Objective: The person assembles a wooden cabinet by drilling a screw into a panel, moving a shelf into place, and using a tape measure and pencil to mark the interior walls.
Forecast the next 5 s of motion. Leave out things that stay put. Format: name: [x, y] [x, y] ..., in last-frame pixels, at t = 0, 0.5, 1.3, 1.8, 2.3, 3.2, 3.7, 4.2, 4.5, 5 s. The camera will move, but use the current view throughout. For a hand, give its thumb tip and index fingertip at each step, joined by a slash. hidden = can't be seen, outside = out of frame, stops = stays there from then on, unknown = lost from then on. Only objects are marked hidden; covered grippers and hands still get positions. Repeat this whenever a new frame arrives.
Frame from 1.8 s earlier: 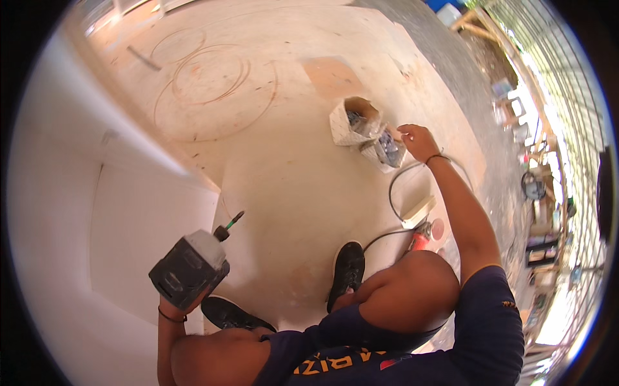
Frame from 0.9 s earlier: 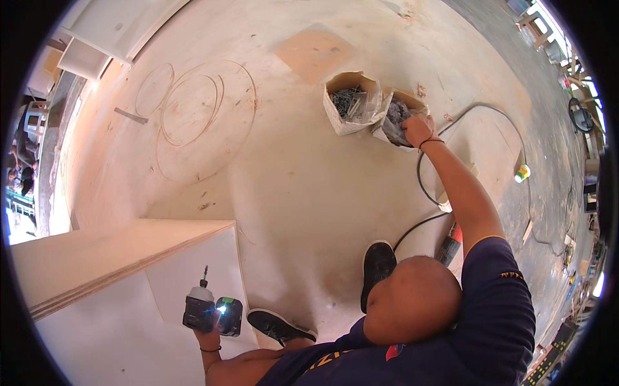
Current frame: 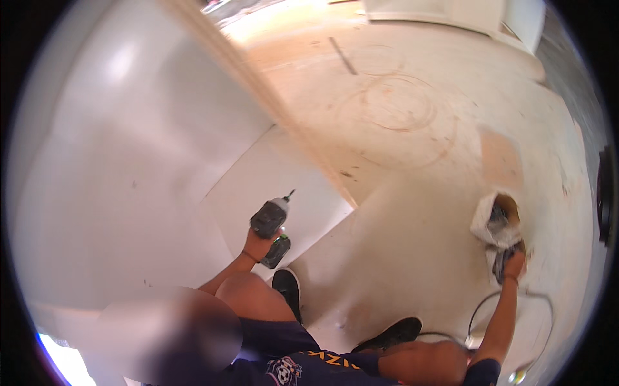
small metal shelf bracket: hidden hidden hidden hidden [311, 214] [308, 219] [294, 196] [266, 176] stops
left hand: [282, 231]/[278, 221] [293, 233]/[288, 224] [292, 227]/[287, 219] [291, 231]/[287, 220] [242, 206]/[243, 196] [308, 231]/[311, 237] [286, 201]/[288, 194] [260, 177]/[265, 176] [260, 180]/[264, 180] [264, 182]/[270, 180]
right hand: [512, 254]/[511, 253] [518, 257]/[519, 255] [532, 235]/[531, 234] [357, 238]/[360, 235] [318, 212]/[319, 209] [314, 216]/[314, 213] [301, 197]/[302, 194] [297, 177]/[297, 175] [301, 176]/[300, 174] [296, 176]/[302, 171]

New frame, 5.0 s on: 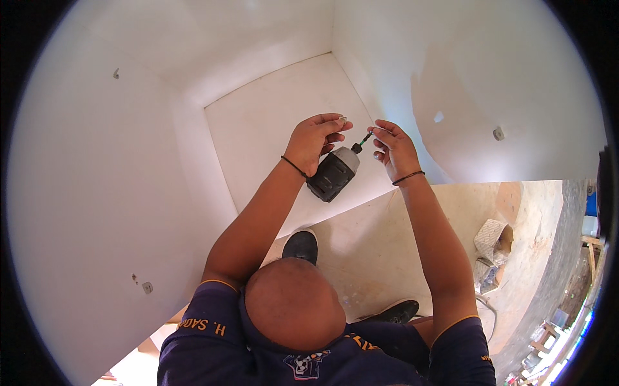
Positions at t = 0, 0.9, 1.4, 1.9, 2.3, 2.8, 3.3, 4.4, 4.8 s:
small metal shelf bracket: [343, 119] [369, 75] outside outside outside outside stops
left hand: [340, 121]/[341, 119] [364, 78]/[364, 77] outside outside outside outside stops
right hand: [375, 129]/[375, 123] [391, 113]/[389, 101] [434, 2]/outside outside outside outside stops

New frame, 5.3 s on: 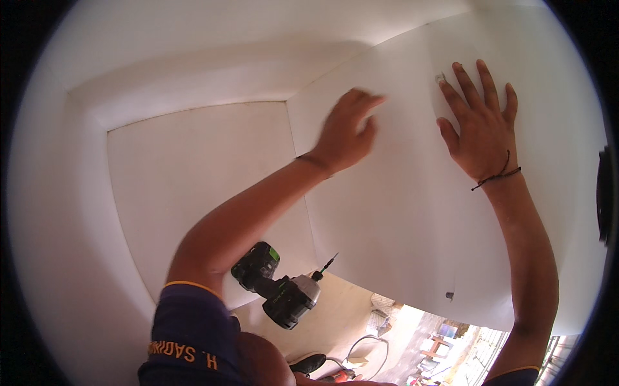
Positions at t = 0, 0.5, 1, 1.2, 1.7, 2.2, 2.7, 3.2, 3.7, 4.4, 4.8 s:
black cordless impact driver: [280, 290] [280, 290] [286, 298] [287, 299] [292, 270] [308, 97] [351, 74] [356, 78] [359, 79] [361, 79] [366, 80]
small screw: [337, 255] [337, 255] [330, 252] [328, 252] [348, 241] [398, 72] [435, 62] [437, 68] [437, 73] stops
left hand: [367, 120]/[380, 103] [263, 286]/[282, 237] [271, 297]/[278, 250] [270, 306]/[286, 259] [284, 281]/[295, 261] [314, 120]/[318, 108] [369, 96]/[369, 85] [377, 102]/[374, 94] [376, 105]/[372, 100] [376, 104]/[369, 106] [381, 104]/[372, 95]

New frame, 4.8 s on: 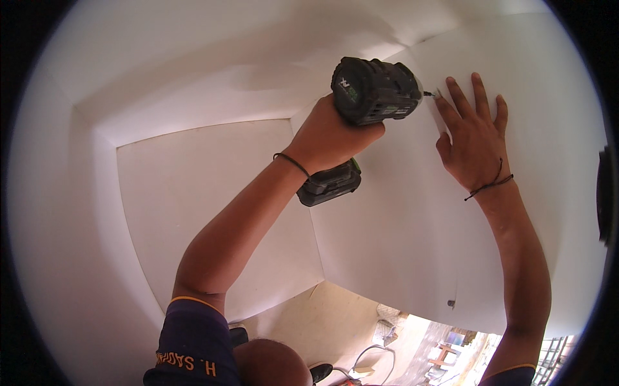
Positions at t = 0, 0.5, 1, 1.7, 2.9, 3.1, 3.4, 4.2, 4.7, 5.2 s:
black cordless impact driver: [366, 109] [371, 104] [373, 103] [372, 102] [382, 93] [384, 92] [383, 89] [382, 78] [377, 83] [384, 83]
left hand: [381, 127]/[372, 118] [386, 127]/[375, 118] [387, 126]/[379, 117] [383, 127]/[377, 122] [390, 118]/[381, 113] [393, 116]/[383, 115] [392, 115]/[382, 114] [392, 104]/[379, 107] [389, 106]/[375, 110] [392, 106]/[377, 111]

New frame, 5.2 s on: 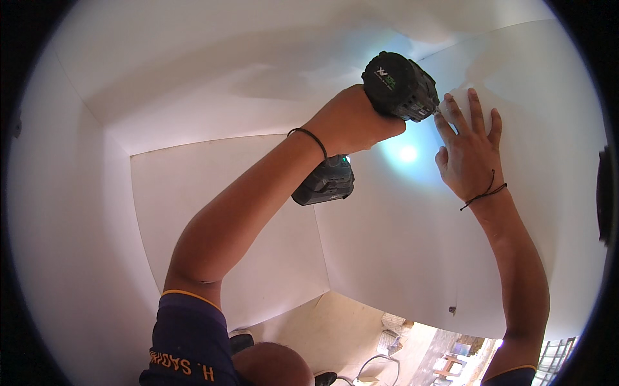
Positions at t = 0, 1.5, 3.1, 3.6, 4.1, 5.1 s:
black cordless impact driver: [386, 103] [376, 110] [317, 264] [364, 358] outside hidden
small metal shelf bracket: [437, 111] [432, 107] [409, 29] [409, 29] [409, 29] hidden
left hand: [394, 125]/[380, 130] [386, 132]/[374, 134] [334, 281]/[332, 267] [367, 368]/[365, 356] outside unknown
right hand: [452, 147]/[443, 112] [449, 145]/[439, 113] [506, 266]/[515, 246] [491, 237]/[489, 214] [510, 253]/[513, 193] outside/[467, 343]

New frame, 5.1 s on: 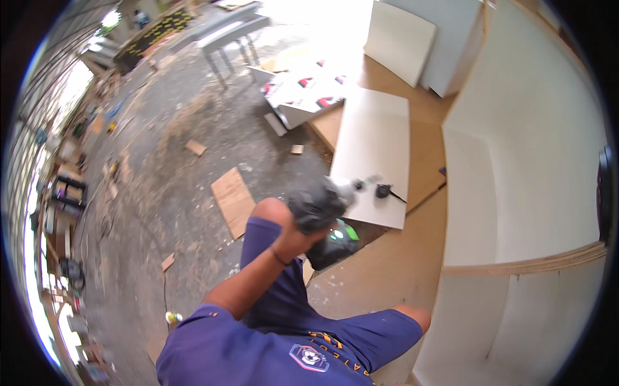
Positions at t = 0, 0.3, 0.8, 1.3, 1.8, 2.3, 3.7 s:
black cordless impact driver: [320, 216] [288, 192] [276, 205] [290, 202] [314, 203] [302, 198] [278, 206]
black tape measure: [383, 191] [383, 191] [384, 204] [441, 242] hidden hidden hidden
white rectangular shelf board: [372, 154] [372, 154] [372, 154] [372, 154] [372, 154] [372, 154] [403, 132]
left hand: [334, 228]/[335, 211] [288, 183]/[289, 173] [278, 200]/[283, 194] [291, 198]/[295, 187] [325, 201]/[326, 192] [312, 192]/[311, 184] [281, 194]/[284, 193]
right hand: [474, 380]/[484, 383] [421, 250]/[432, 242] [379, 214]/[387, 205] [443, 260]/[456, 243] unknown

